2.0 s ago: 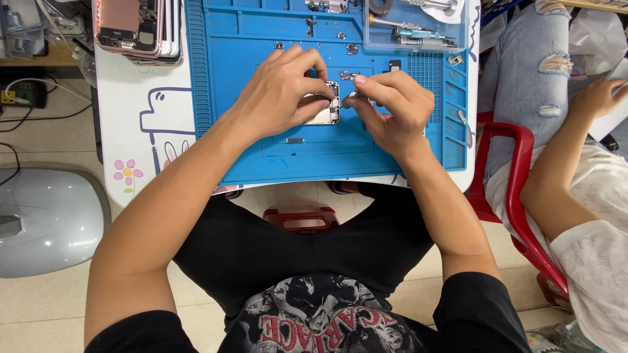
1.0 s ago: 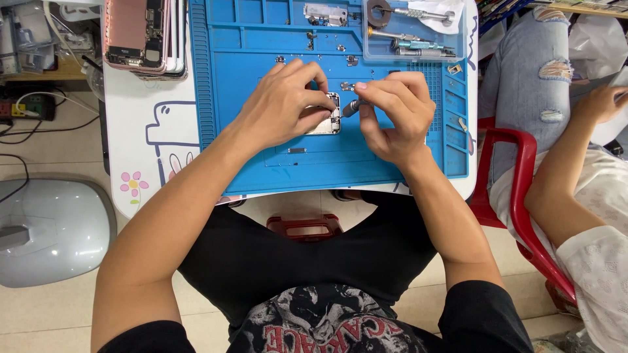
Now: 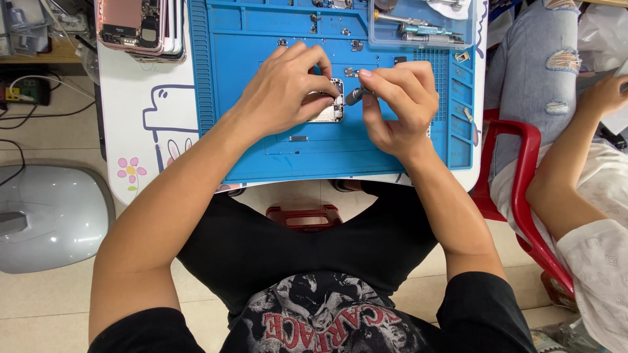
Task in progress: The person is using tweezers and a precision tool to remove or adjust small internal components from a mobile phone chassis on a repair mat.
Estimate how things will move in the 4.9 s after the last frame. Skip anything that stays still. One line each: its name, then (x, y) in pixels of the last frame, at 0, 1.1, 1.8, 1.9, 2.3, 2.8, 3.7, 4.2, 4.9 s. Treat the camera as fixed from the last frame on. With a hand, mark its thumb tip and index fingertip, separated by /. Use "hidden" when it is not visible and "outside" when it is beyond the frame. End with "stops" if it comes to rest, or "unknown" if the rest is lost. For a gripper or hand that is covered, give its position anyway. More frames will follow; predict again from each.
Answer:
gray precision screwdriver: (358, 94) (358, 93) (364, 91) (367, 90) (363, 90) (380, 84) (476, 16) (423, 5) (420, 7)
left hand: (334, 100)/(335, 96) (333, 100)/(334, 97) (333, 101)/(334, 97) (335, 102)/(333, 98) (337, 108)/(332, 101) (338, 105)/(332, 97) (339, 93)/(331, 91) (340, 93)/(336, 89) (334, 84)/(327, 89)
right hand: (372, 88)/(361, 76) (350, 88)/(358, 79) (374, 82)/(378, 71) (377, 84)/(383, 70) (372, 87)/(382, 73) (398, 79)/(407, 63) outside/(481, 3) (441, 13)/(431, 8) (428, 140)/(436, 138)

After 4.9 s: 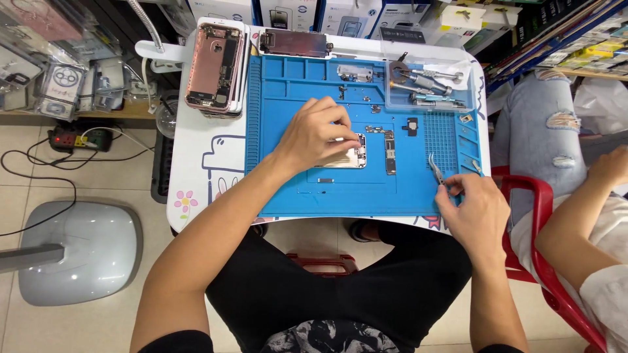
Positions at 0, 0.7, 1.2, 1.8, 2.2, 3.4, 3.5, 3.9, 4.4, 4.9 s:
curved metal tweezers: (441, 179) (471, 184) (423, 127) (399, 137) (395, 136) (401, 135) (405, 136) (384, 193) (375, 197) (374, 197)
left hand: (359, 138)/(352, 141) (359, 129)/(353, 132) (355, 124)/(350, 129) (357, 129)/(352, 126) (360, 131)/(353, 129) (360, 141)/(352, 130) (358, 144)/(351, 129) (359, 146)/(353, 136) (358, 144)/(354, 132) (356, 139)/(354, 126)
right hand: (441, 188)/(449, 186) (453, 180)/(453, 178) (396, 122)/(397, 117) (378, 137)/(371, 135) (375, 134)/(369, 134) (376, 138)/(373, 139) (382, 138)/(379, 138) (367, 194)/(364, 193) (359, 196)/(356, 196) (359, 197)/(356, 197)

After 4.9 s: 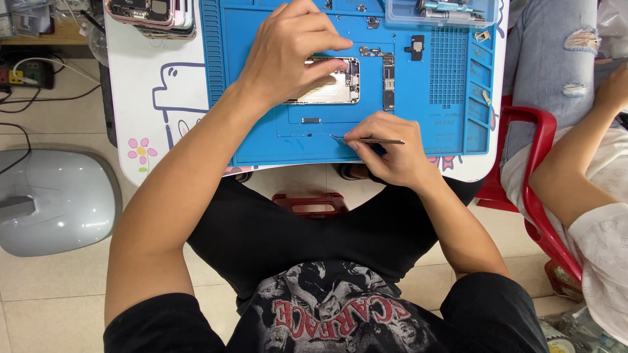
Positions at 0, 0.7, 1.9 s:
curved metal tweezers: (369, 140) (477, 116) (458, 104)
left hand: (348, 66)/(346, 47) (353, 112)/(353, 76) (346, 107)/(349, 80)
right hand: (350, 139)/(347, 139) (465, 103)/(463, 99) outside

